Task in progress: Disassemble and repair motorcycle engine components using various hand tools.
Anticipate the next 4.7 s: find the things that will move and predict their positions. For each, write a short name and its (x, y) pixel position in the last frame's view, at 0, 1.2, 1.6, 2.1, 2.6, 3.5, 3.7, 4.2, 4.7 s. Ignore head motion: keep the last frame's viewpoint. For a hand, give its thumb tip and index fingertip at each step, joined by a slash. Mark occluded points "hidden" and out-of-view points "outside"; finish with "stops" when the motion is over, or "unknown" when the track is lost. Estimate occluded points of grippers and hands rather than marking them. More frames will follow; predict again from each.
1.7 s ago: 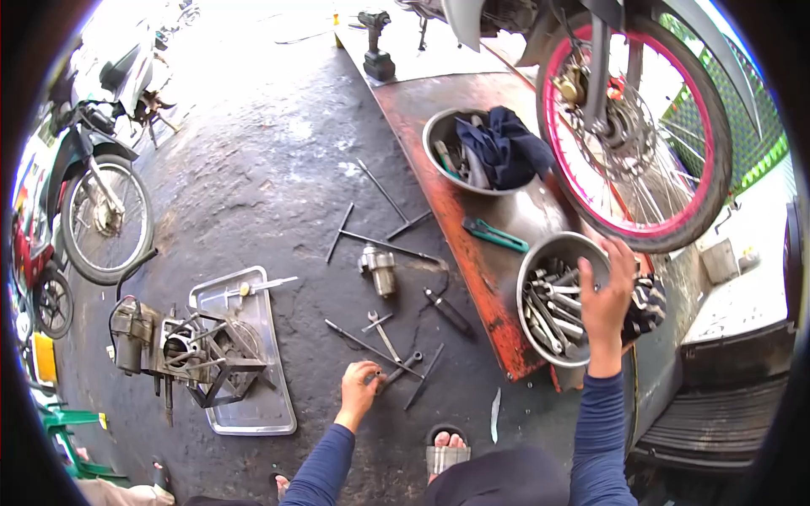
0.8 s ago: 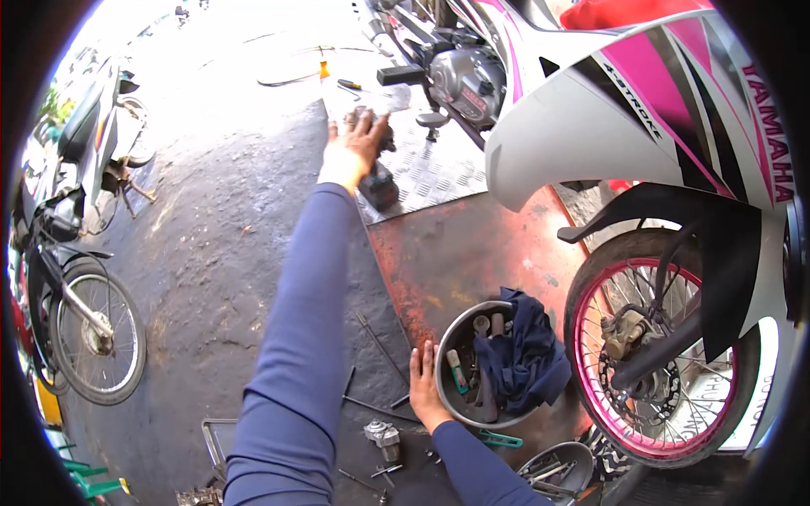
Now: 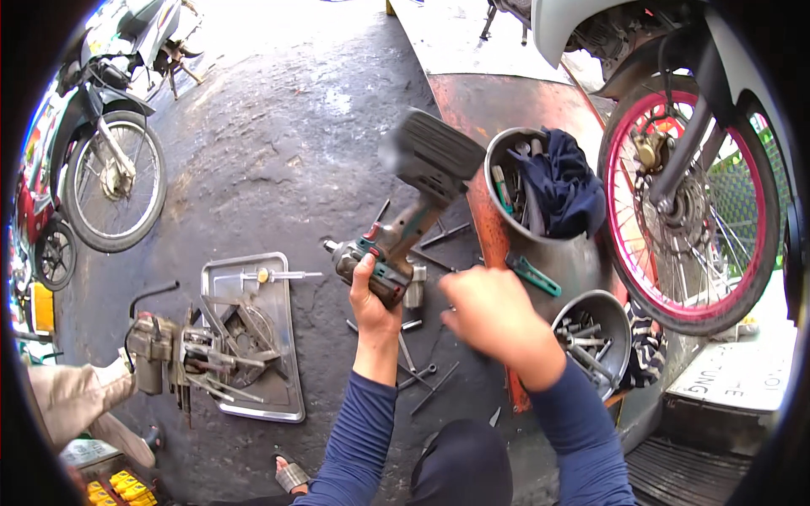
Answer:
teal cordless impact wrench: (396, 234) (462, 413) (474, 412) (474, 416) (481, 424) (577, 498) (577, 483) (549, 440) (568, 474)
long chrome socket: (410, 325) (410, 325) (410, 325) (432, 325) (475, 356) (610, 439) (593, 425) (598, 415) (605, 401)
black and beige striped cloth: (645, 348) (645, 348) (645, 348) (645, 348) (645, 348) (663, 357) (620, 356) (592, 388) (590, 368)
left hand: (367, 255)/(376, 233) (420, 369)/(433, 372) (458, 399)/(468, 384) (427, 329)/(436, 322) (469, 359)/(476, 353) (671, 338)/(664, 337) (599, 371)/(601, 347) (558, 346)/(601, 353) (556, 378)/(561, 341)
right hand: (459, 308)/(452, 275) (443, 423)/(445, 411) (455, 426)/(457, 410) (454, 425)/(457, 410) (461, 434)/(465, 413) outside/(575, 482) (567, 493)/(571, 466) (524, 444)/(514, 433) (543, 483)/(556, 457)

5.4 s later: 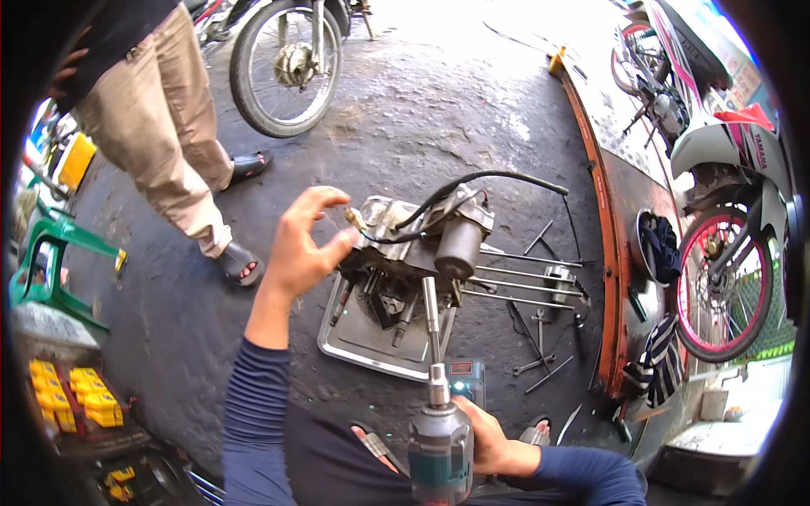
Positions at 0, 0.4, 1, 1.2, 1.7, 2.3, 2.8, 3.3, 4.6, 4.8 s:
teal cordless impact wrench: (444, 436) (411, 391) (399, 386) (408, 397) (396, 386) (397, 391) (426, 379) (418, 372) (424, 417) (434, 397)
long chrome socket: (430, 304) (427, 267) (426, 265) (430, 269) (421, 264) (414, 259) (451, 234) (452, 229) (464, 296) (463, 279)
engine crankcase with starter motor and studs: (418, 240) (426, 238) (435, 244) (435, 246) (433, 247) (426, 242) (437, 234) (435, 239) (477, 245) (445, 246)
left hand: (350, 233)/(344, 200) (393, 219)/(375, 180) (411, 263)/(419, 214) (409, 263)/(417, 217) (400, 268)/(412, 219) (406, 272)/(418, 294) (429, 234)/(463, 171) (435, 207)/(462, 181) (487, 265)/(462, 171) (465, 206)/(447, 158)
right hand: (433, 452)/(439, 407) (402, 388)/(412, 371) (374, 380)/(405, 364) (363, 391)/(401, 371) (370, 387)/(400, 367) (399, 392)/(412, 369) (382, 391)/(419, 362) (412, 374)/(436, 350) (396, 407)/(421, 391) (403, 394)/(428, 375)

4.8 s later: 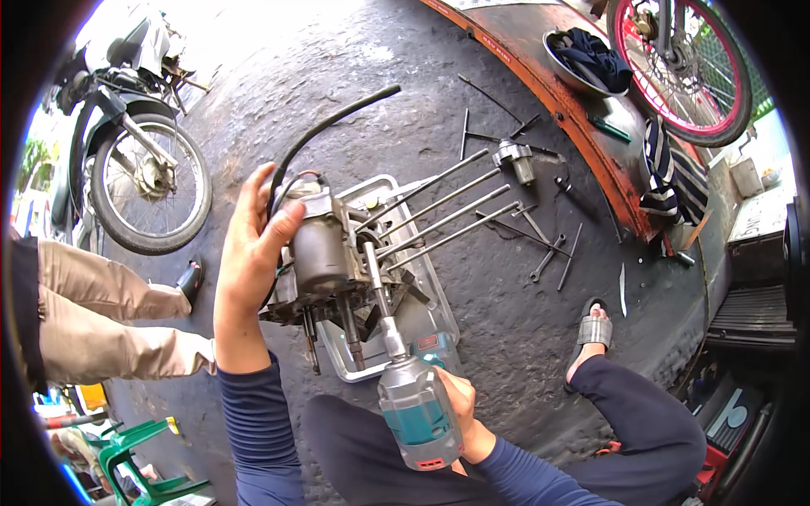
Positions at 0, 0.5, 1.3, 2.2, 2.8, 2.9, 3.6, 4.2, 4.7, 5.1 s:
teal cordless impact wrench: (419, 405) (408, 399) (391, 397) (400, 407) (537, 333) stops
long chrome socket: (372, 264) (326, 269) (332, 257) (347, 262) (496, 278) (501, 274) hidden hidden (498, 273) (498, 273)
small steel bolt: hidden hidden hidden hidden hidden hidden hidden (376, 274) (436, 329) (479, 279)
small steel bolt: hidden hidden hidden hidden hidden hidden hidden (321, 291) (423, 335) (489, 281)
left hand: (299, 207)/(266, 168) (298, 210)/(278, 174) (307, 211)/(284, 178) (276, 254)/(246, 215) (329, 335)/(317, 329) (319, 341)/(308, 335) (307, 322)/(295, 314) (323, 290)/(317, 291) (440, 356)/(426, 347) (287, 258)/(280, 236)
right hand: (406, 404)/(415, 373) (394, 393)/(392, 368) (393, 386)/(390, 368) (395, 393)/(399, 366) (536, 334)/(531, 322) (536, 335)/(531, 320) (430, 293)/(434, 282) (372, 250)/(372, 241) (444, 333)/(435, 328) (476, 285)/(483, 280)

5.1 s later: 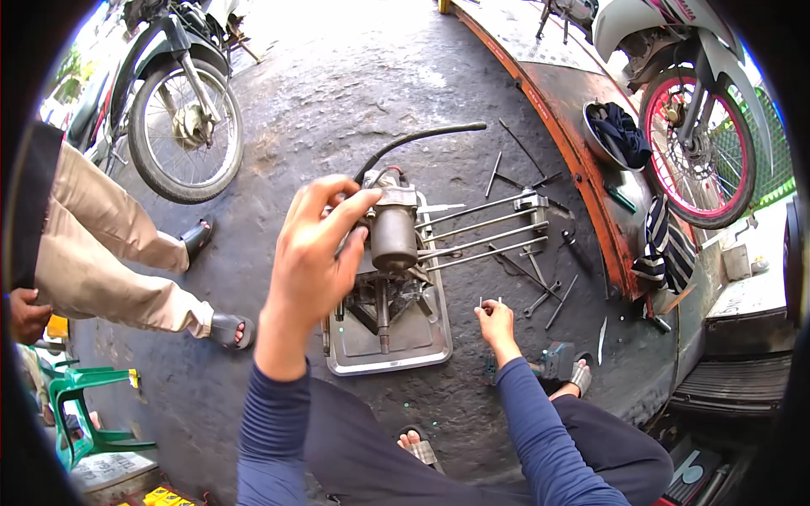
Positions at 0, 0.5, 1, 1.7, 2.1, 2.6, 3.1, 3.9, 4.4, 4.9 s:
engine crankcase with starter motor and studs: (386, 238) (386, 238) (386, 238) (378, 237) (370, 236) (358, 240) (365, 226) (360, 218) stops
dark T-handle socket wrench: (526, 153) (526, 153) (526, 153) (533, 162) (563, 155) (506, 158) (429, 144) (458, 131) (455, 127) (455, 153)
small steel bolt: (481, 304) (462, 303) stops
left hand: (359, 235)/(364, 213) (386, 303)/(389, 290) (468, 343)/(459, 321) (380, 250)/(350, 253) (399, 243)/(358, 247) (405, 265)/(356, 266) (423, 265)/(335, 253) (422, 248)/(353, 220) (416, 255)/(352, 220) (417, 255)/(352, 216)
right hand: (476, 309)/(482, 306) (483, 320)/(489, 318) (563, 228)/(562, 233) (539, 193)/(534, 187) (566, 159)/(558, 154) (507, 168)/(509, 169) (452, 190)/(474, 214) (488, 179)/(519, 197) (480, 179)/(508, 197) (484, 196)/(512, 208)

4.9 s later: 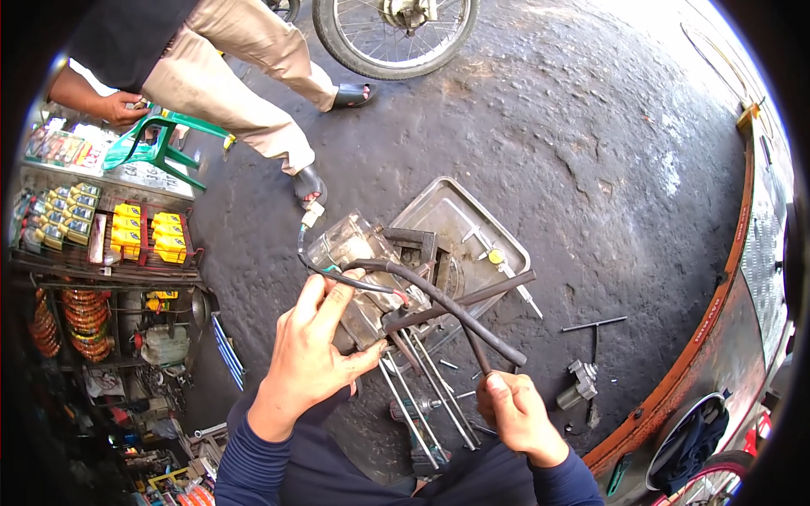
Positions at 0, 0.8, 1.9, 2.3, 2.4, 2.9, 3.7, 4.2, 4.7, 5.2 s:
engine crankcase with starter motor and studs: (364, 281) (369, 279) (381, 279) (379, 274) (377, 274) (366, 278) (368, 277) (367, 279) (369, 280) (363, 285)
dark T-handle socket wrench: (476, 348) (531, 320) (500, 291) (510, 280) (470, 300) (477, 345) (469, 349) (478, 340) (540, 328) (496, 331)
right hand: (496, 373)/(498, 407) (500, 367)/(497, 394) (493, 320)/(493, 355) (494, 318)/(491, 354) (488, 327)/(488, 361) (496, 374)/(489, 403) (489, 378)/(489, 396) (502, 367)/(494, 394) (493, 371)/(487, 395) (480, 368)/(475, 390)

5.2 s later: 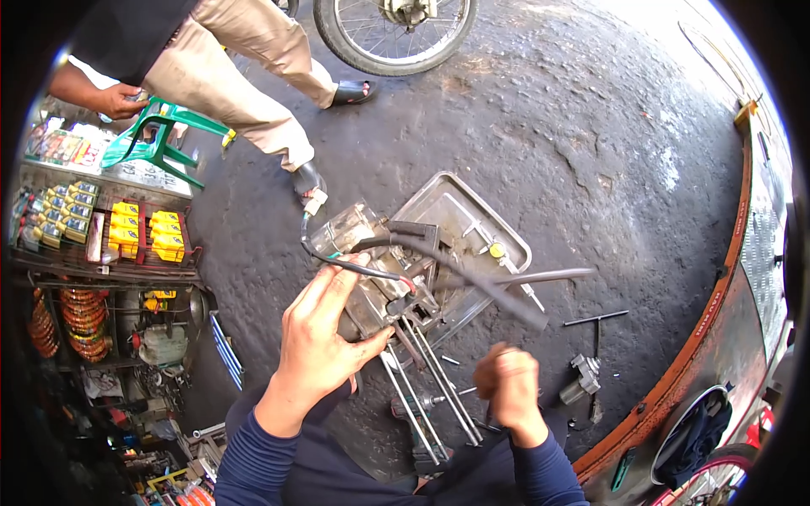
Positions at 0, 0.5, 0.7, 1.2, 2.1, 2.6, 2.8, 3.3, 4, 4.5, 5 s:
engine crankcase with starter motor and studs: (367, 272) (370, 272) (374, 280) (371, 266) (369, 244) (380, 287) (379, 285) (365, 271) stops
dark T-handle socket wrench: (500, 323) (620, 290) (635, 290) (629, 323) stops
steel hammer: hidden hidden hidden hidden outside outside outside (549, 288) (499, 357) (553, 343) (504, 357)
left hand: (382, 330)/(364, 255) (382, 326)/(356, 252) (384, 318)/(357, 249) (375, 275)/(364, 205) (353, 238)/(353, 166) (394, 307)/(370, 223) (396, 316)/(378, 236) (388, 355)/(373, 274) (387, 376)/(375, 285) (387, 366)/(375, 284) (380, 362)/(371, 280)
right hand: (486, 359)/(480, 382) (617, 293)/(611, 313) (633, 294)/(631, 307) (561, 472)/(551, 464) outside outside outside (513, 323)/(520, 321) (474, 383)/(473, 376) (488, 379)/(489, 374) (475, 385)/(482, 368)

